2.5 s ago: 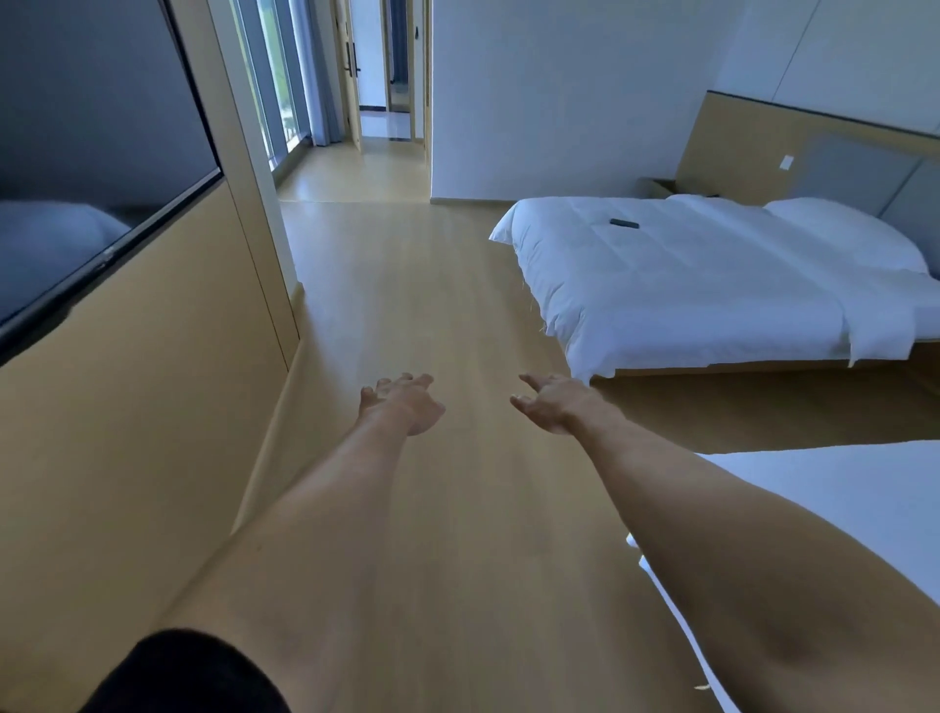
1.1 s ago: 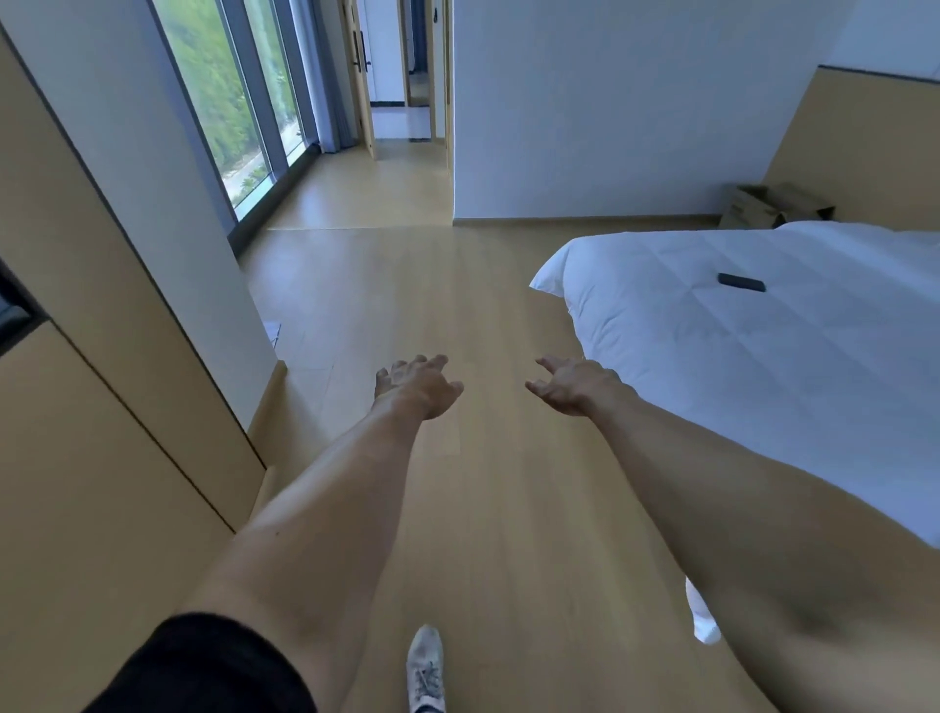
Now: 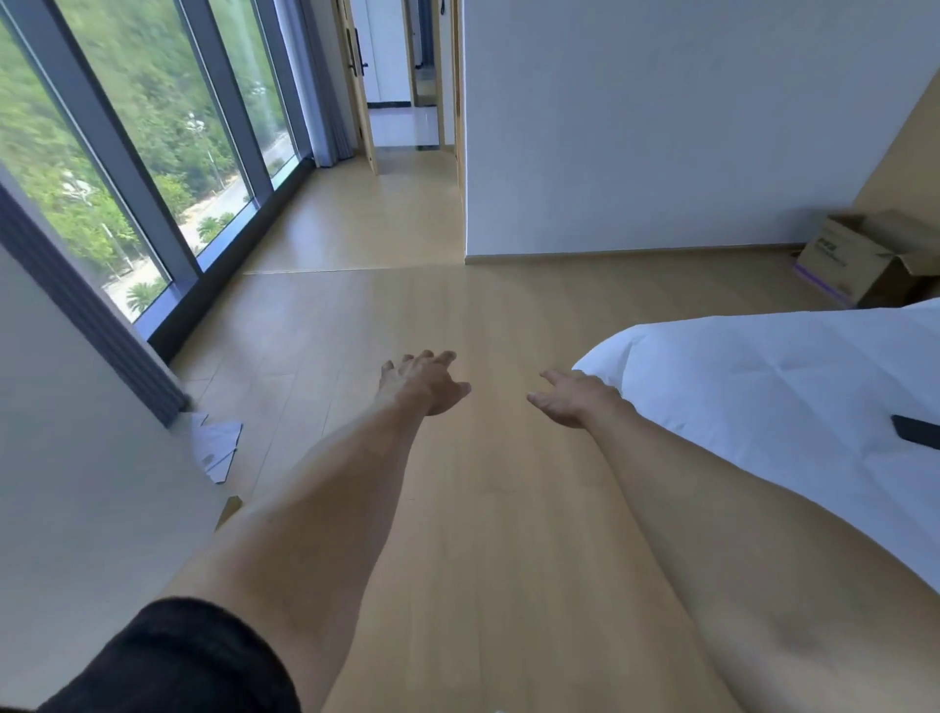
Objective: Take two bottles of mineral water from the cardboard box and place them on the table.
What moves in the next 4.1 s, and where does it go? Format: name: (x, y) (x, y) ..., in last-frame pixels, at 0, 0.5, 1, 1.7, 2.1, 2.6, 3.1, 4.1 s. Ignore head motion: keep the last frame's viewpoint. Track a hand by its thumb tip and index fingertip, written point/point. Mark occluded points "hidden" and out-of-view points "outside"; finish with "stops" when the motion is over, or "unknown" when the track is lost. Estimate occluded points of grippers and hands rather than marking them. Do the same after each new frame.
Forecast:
left hand: (467, 381)/(451, 352) (471, 294)/(469, 278) (479, 230)/(483, 221) (515, 184)/(517, 179) (563, 172)/(567, 169) (618, 149)/(626, 147) (675, 153)/(682, 152) (794, 145)/(802, 145)
right hand: (529, 391)/(544, 371) (524, 294)/(536, 285) (517, 228)/(530, 227) (542, 186)/(553, 187) (583, 176)/(593, 179) (633, 158)/(646, 162) (688, 158)/(700, 162) (813, 143)/(828, 148)

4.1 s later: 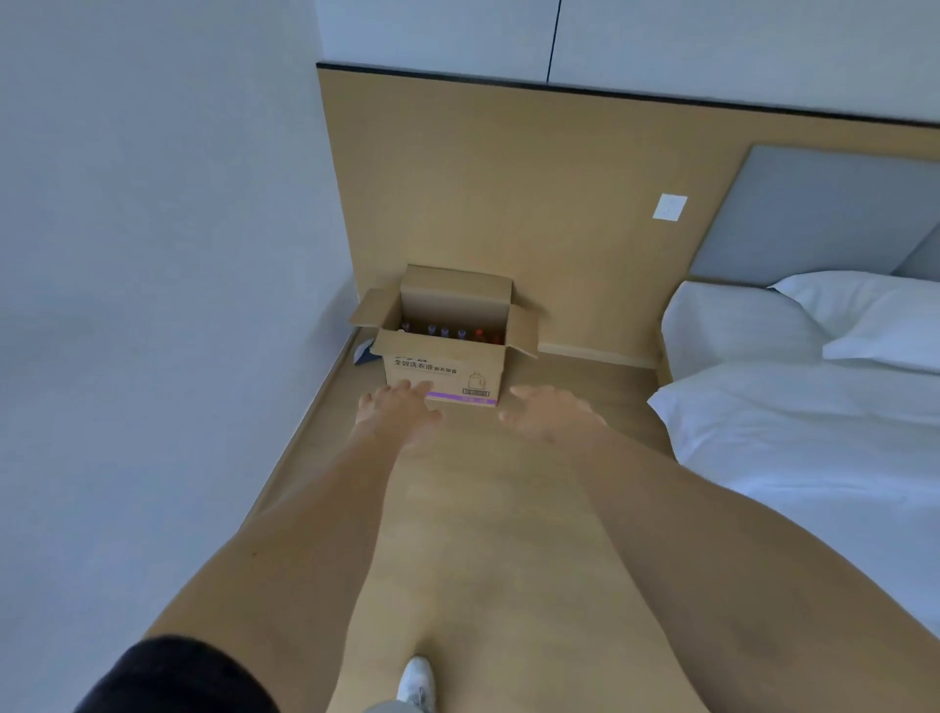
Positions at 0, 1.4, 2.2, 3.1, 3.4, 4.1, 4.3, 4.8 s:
left hand: (432, 413)/(427, 384) (420, 230)/(418, 225) (424, 266)/(422, 263) (409, 333)/(412, 329) stops
right hand: (500, 413)/(515, 388) (454, 227)/(463, 226) (442, 260)/(450, 267) (431, 332)/(440, 335) (413, 340)/(417, 343) (408, 346)/(411, 345) (411, 346)/(414, 345) (421, 349)/(427, 348)

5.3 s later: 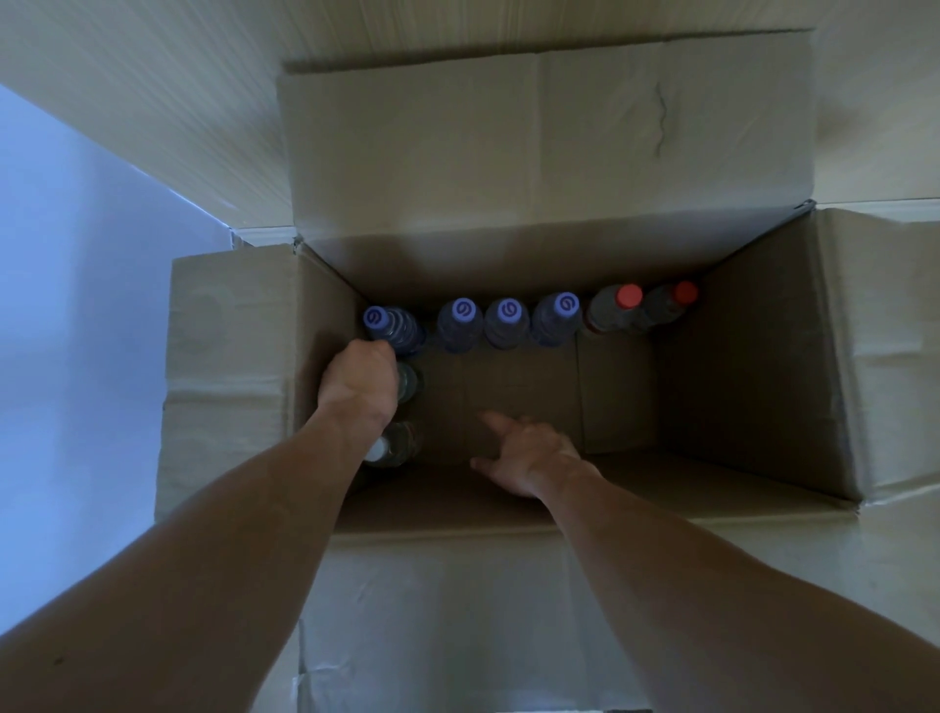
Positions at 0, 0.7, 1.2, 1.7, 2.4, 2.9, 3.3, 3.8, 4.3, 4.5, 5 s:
water bottle with green label and white cap: (405, 382) hidden hidden (408, 377) (487, 376) (496, 381) (491, 381) (498, 373) (530, 281) (637, 65) hidden
water bottle with red label and red cap: (613, 307) (613, 307) (613, 307) (605, 313) (588, 374) (576, 382) (575, 385) (584, 375) (635, 308) (711, 211) hidden
left hand: (379, 374)/(373, 366) (414, 346)/(416, 327) (429, 352)/(430, 330) (384, 379)/(386, 363) (463, 382)/(469, 372) (493, 406)/(496, 358) (498, 418)/(484, 354) (518, 404)/(503, 351) (567, 206)/(543, 216) outside unknown
right hand: (470, 457)/(479, 404) (503, 415)/(516, 368) (601, 351)/(618, 295) (630, 325)/(614, 298) (610, 370)/(597, 356) (578, 390)/(572, 358) (578, 408)/(573, 351) (583, 399)/(583, 346) (669, 263)/(652, 231) outside unknown

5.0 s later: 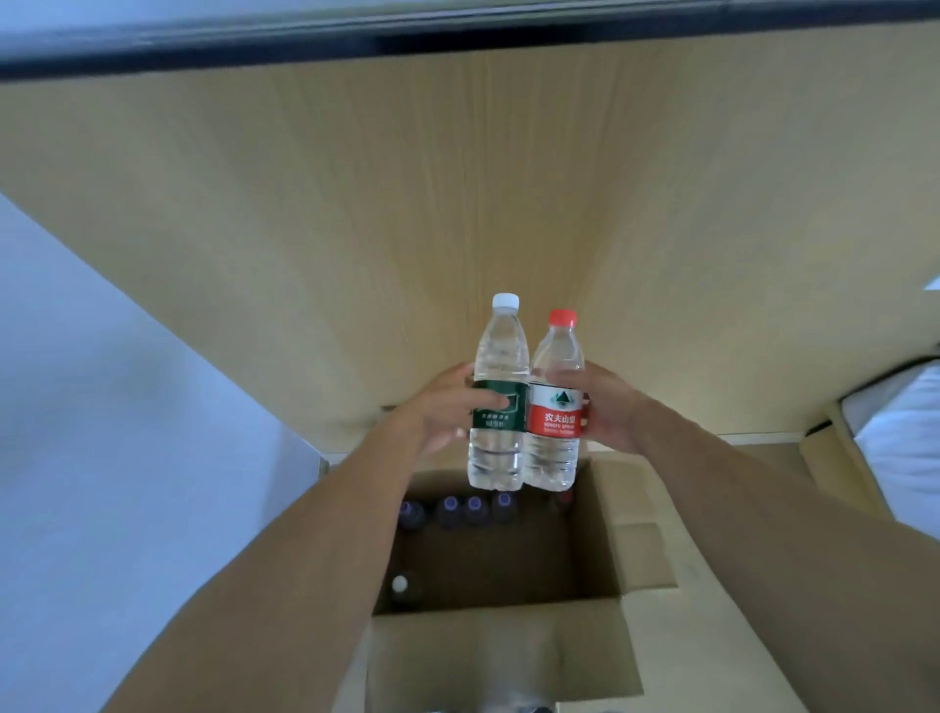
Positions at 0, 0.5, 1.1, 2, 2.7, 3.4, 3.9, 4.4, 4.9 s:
water bottle with green label and white cap: (499, 397) (555, 380) (860, 569) hidden hidden hidden hidden hidden hidden
water bottle with red label and red cap: (555, 404) (624, 397) outside hidden hidden hidden hidden hidden hidden
left hand: (507, 411)/(510, 381) (575, 389)/(561, 357) (901, 615)/(883, 535) unknown
right hand: (541, 384)/(537, 375) (611, 397)/(607, 377) (926, 669)/(918, 614) unknown

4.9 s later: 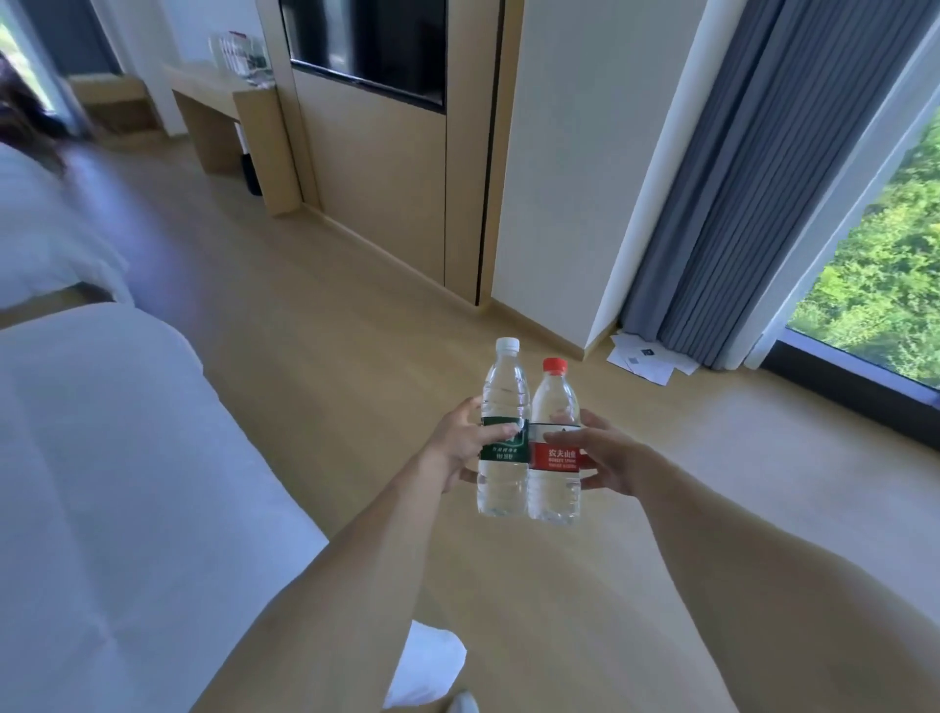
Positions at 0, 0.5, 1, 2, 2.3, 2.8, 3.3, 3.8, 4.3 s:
water bottle with green label and white cap: (504, 432) (413, 321) (361, 250) (268, 184) (248, 175) (225, 150) (201, 139) (161, 122) (139, 115)
water bottle with red label and red cap: (554, 442) (452, 323) (390, 253) (296, 192) (275, 181) (249, 155) (223, 144) (183, 125) (159, 118)
left hand: (519, 430)/(504, 406) (423, 317)/(411, 309) (369, 244)/(357, 243) (275, 176)/(266, 182) (254, 171)/(244, 171) (230, 146)/(220, 146) (204, 135)/(196, 136) (163, 118)/(157, 119) (141, 112)/(136, 113)
right hand: (543, 443)/(549, 423) (444, 322)/(447, 312) (387, 250)/(382, 246) (289, 188)/(292, 191) (268, 177)/(272, 180) (243, 151)/(245, 155) (217, 140)/(220, 144) (176, 120)/(181, 125) (153, 113)/(159, 119)

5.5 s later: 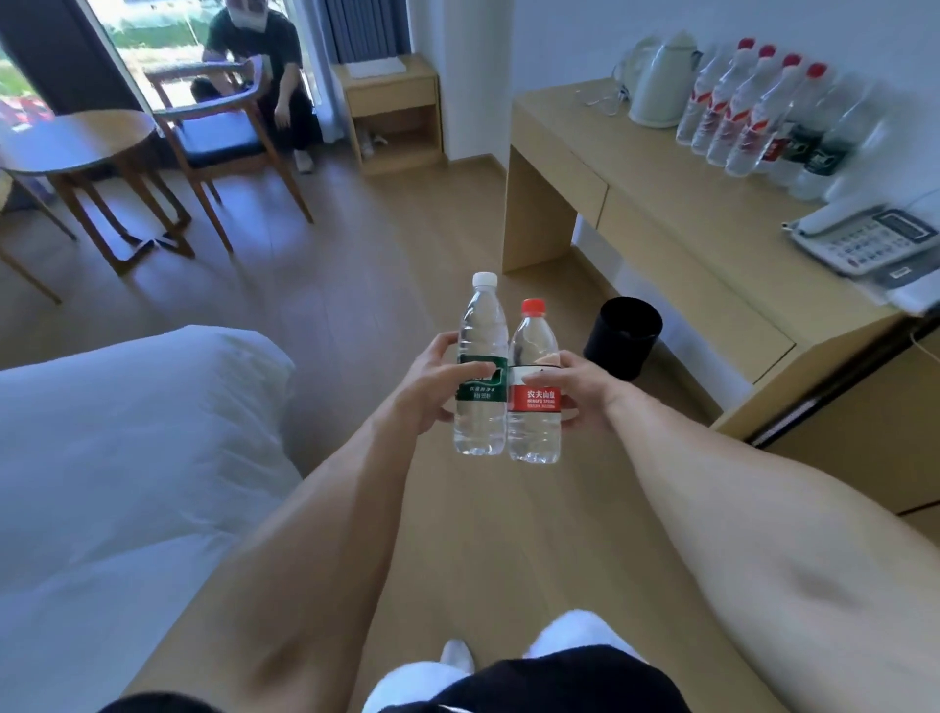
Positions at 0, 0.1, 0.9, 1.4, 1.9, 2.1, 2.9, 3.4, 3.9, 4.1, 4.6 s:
water bottle with green label and white cap: (482, 369) (481, 344) (533, 187) (594, 156) (658, 133) (679, 138) (739, 143) (744, 142) (742, 114) (742, 120) (753, 129)
water bottle with red label and red cap: (535, 385) (530, 361) (565, 208) (618, 177) (672, 156) (702, 158) (777, 162) (771, 164) (766, 134) stops
left hand: (493, 372)/(475, 341) (492, 345)/(477, 317) (541, 184)/(535, 170) (598, 155)/(601, 145) (657, 132)/(671, 122) (676, 139)/(693, 129) (723, 157)/(747, 136) (728, 157)/(758, 132) (773, 94)/(788, 84) (773, 101)/(795, 88) (780, 110)/(805, 99)
right hand: (521, 384)/(530, 369) (517, 359)/(527, 346) (556, 199)/(565, 200) (610, 168)/(623, 173) (663, 152)/(683, 152) (691, 154)/(719, 151) (758, 167)/(796, 154) (750, 168)/(789, 158) (777, 124)/(806, 109) (783, 120)/(800, 108) (784, 128)/(797, 118)

